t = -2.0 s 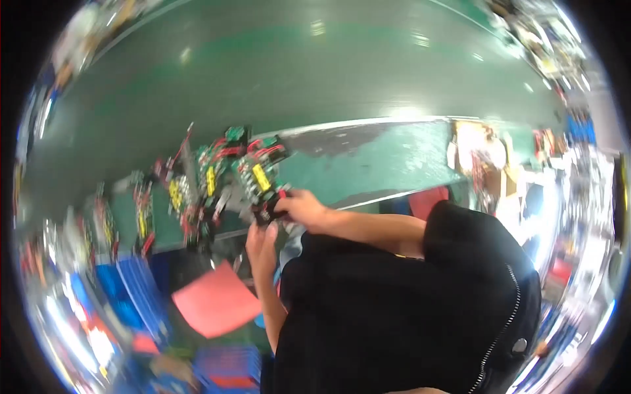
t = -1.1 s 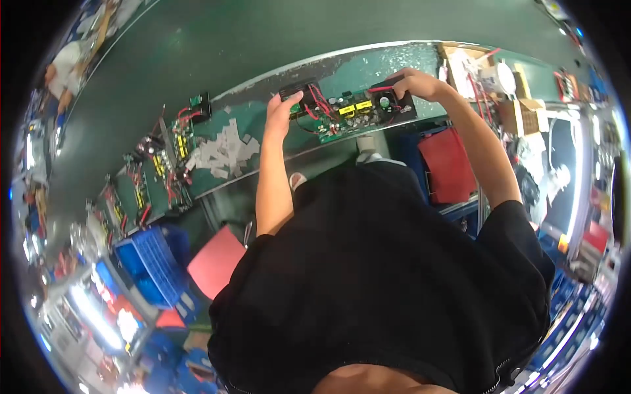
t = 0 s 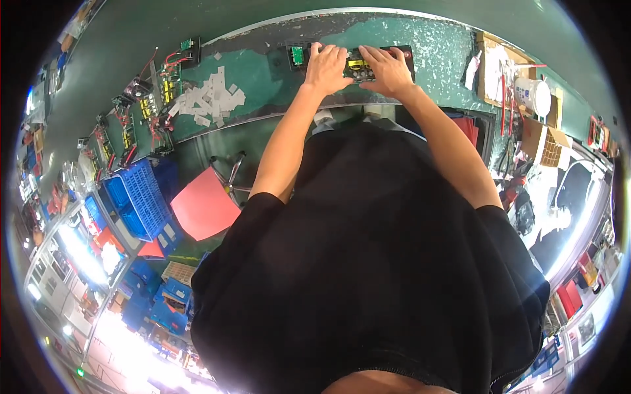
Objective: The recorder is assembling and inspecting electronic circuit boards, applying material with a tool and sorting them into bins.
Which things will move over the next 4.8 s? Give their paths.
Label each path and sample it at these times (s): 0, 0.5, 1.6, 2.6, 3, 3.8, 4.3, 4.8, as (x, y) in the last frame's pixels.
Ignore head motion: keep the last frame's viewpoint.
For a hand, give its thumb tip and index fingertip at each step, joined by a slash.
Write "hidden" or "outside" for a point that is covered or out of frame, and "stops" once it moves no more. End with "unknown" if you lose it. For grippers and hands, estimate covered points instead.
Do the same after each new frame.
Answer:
green circuit board with fan and black end panels: (356, 65) (357, 65) (355, 65) (359, 65) (350, 66) (368, 63) (373, 66) (378, 69)
left hand: (353, 78)/(347, 51) (352, 78)/(347, 50) (272, 128)/(257, 121) (312, 64)/(303, 69) (292, 65)/(276, 69) (380, 78)/(383, 82) (398, 77)/(400, 82) (400, 84)/(400, 87)
right hand: (367, 82)/(363, 46) (366, 80)/(364, 46) (378, 78)/(363, 46) (480, 136)/(476, 135) (409, 73)/(408, 70) (406, 81)/(405, 79) (409, 82)/(415, 79) (416, 90)/(417, 89)

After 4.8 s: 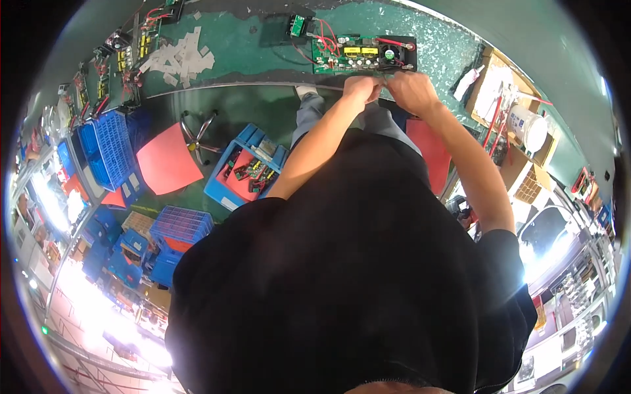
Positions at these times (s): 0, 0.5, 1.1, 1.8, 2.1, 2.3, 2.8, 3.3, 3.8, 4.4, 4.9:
red-handled brush: (492, 122) (492, 122) (492, 122) (492, 122) (492, 122) (492, 122) (492, 122) (492, 122) (492, 122) (492, 122) (508, 117)
left hand: (384, 75)/(383, 78) (387, 69)/(385, 75) (373, 78)/(374, 76) (348, 75)/(350, 75) (347, 74)/(349, 71) (347, 73)/(350, 69) (315, 69)/(315, 66) (322, 67)/(323, 65) (323, 66)/(322, 65) (327, 62)/(323, 59) (314, 60)/(311, 58)
right hand: (398, 86)/(401, 85) (403, 89)/(398, 82) (397, 77)/(398, 73) (357, 77)/(357, 71) (357, 75)/(361, 70) (356, 73)/(359, 70) (355, 65)/(355, 62) (353, 64)/(355, 61) (356, 65)/(370, 38) (488, 148)/(486, 143) (512, 128)/(511, 126)

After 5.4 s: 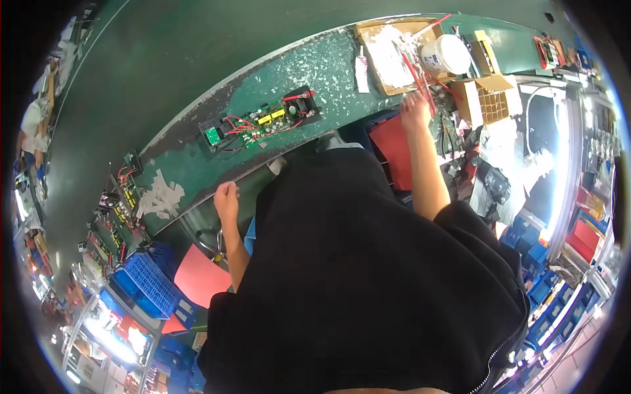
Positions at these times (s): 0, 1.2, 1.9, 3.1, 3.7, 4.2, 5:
white glue tube with red print: (362, 72) (288, 177) (307, 93) (283, 118) (274, 124) (267, 133) (253, 136)
left hand: (233, 186)/(234, 186) (269, 166)/(275, 179) (260, 165)/(260, 173) (257, 145)/(247, 149) stops
right hand: (413, 92)/(408, 89) (288, 187)/(273, 171) (280, 101)/(280, 101) (269, 127)/(267, 122) stops

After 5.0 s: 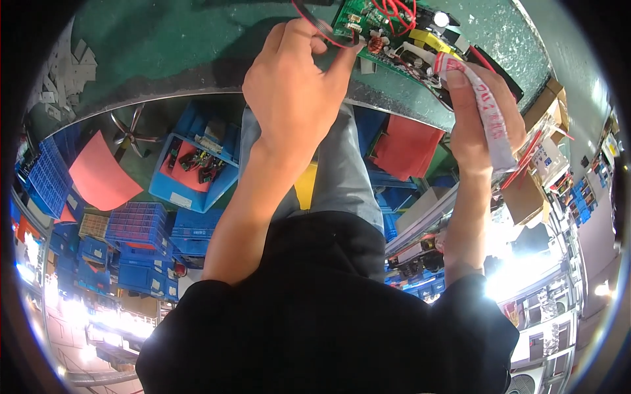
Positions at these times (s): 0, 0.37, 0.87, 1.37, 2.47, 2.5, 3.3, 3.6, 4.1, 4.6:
green circuit board with fan and black end panels: (416, 39) (416, 39) (416, 39) (416, 39) (393, 37) (393, 37) (435, 59) (433, 37) stops
white glue tube with red print: (485, 103) (604, 235) (544, 138) (535, 130) (535, 130) (535, 130) (535, 130) (535, 130) hidden hidden
red-handled brush: (522, 155) (522, 155) (522, 155) (522, 145) (523, 195) (521, 195) (492, 192) (495, 182) (500, 163) (501, 166)
left hand: (355, 47)/(325, 32) (334, 54)/(307, 35) (167, 103)/(166, 92) (243, 93)/(238, 78) (338, 22)/outside (342, 24)/outside (487, 36)/outside (462, 27)/outside (463, 28)/outside (462, 29)/outside
right hand: (454, 74)/(459, 65) (525, 123)/(534, 109) (507, 111)/(500, 99) (510, 158)/(509, 152) (519, 186)/(514, 180) (519, 186)/(513, 179) (464, 183)/(462, 176) unknown

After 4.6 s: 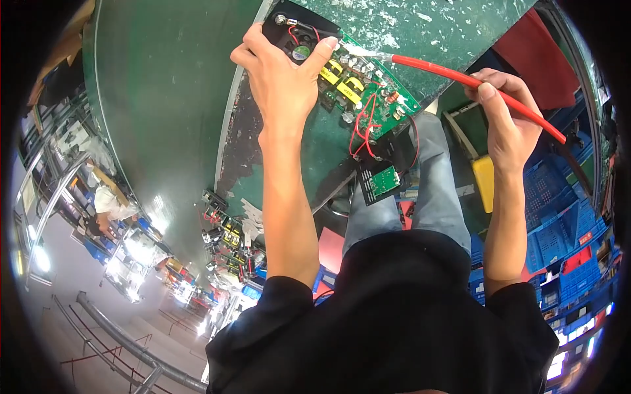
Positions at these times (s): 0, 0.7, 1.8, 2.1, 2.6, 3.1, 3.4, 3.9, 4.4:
red-handled brush: (465, 80) (474, 83) (482, 94) (484, 101) (488, 94) (475, 102) (474, 100) (480, 107) (482, 115)
right hand: (491, 85)/(489, 79) (496, 88)/(494, 81) (504, 98)/(502, 93) (507, 104)/(506, 98) (524, 106)/(515, 101) (512, 98)/(498, 100) (512, 96)/(499, 99) (515, 110)/(503, 107) (512, 125)/(504, 118)

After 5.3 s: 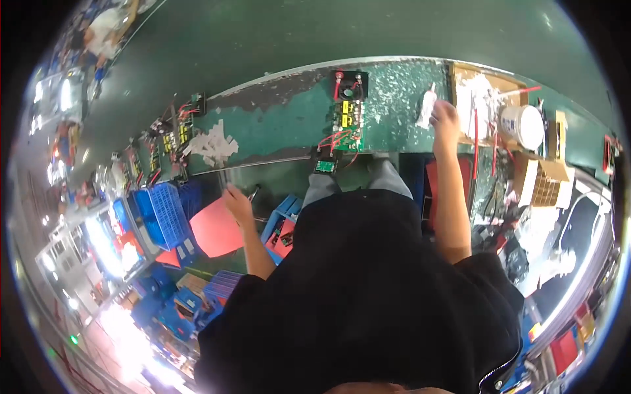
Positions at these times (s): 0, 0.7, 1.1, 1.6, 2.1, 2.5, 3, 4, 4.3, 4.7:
green circuit board with fan and black end panels: (346, 116) (362, 102) (241, 171) (264, 269) (294, 248) (295, 247) (274, 249) (269, 253) (279, 258) (295, 249)
left hand: (237, 181)/(239, 188) (347, 274)/(355, 274) (349, 276)/(355, 277) (334, 276)/(338, 273) (370, 236)/(375, 232) (330, 250)/(333, 247) (301, 250)/(299, 255) (298, 243)/(297, 246) (303, 256)/(303, 255) (310, 256)/(309, 253)
right hand: (442, 106)/(441, 101) (364, 50)/(374, 48) (231, 112)/(243, 99) (245, 259)/(246, 254) (280, 244)/(279, 238) (278, 239)/(280, 237) (263, 238)/(265, 237) (257, 243)/(258, 242) (263, 250)/(265, 249) (276, 244)/(277, 240)

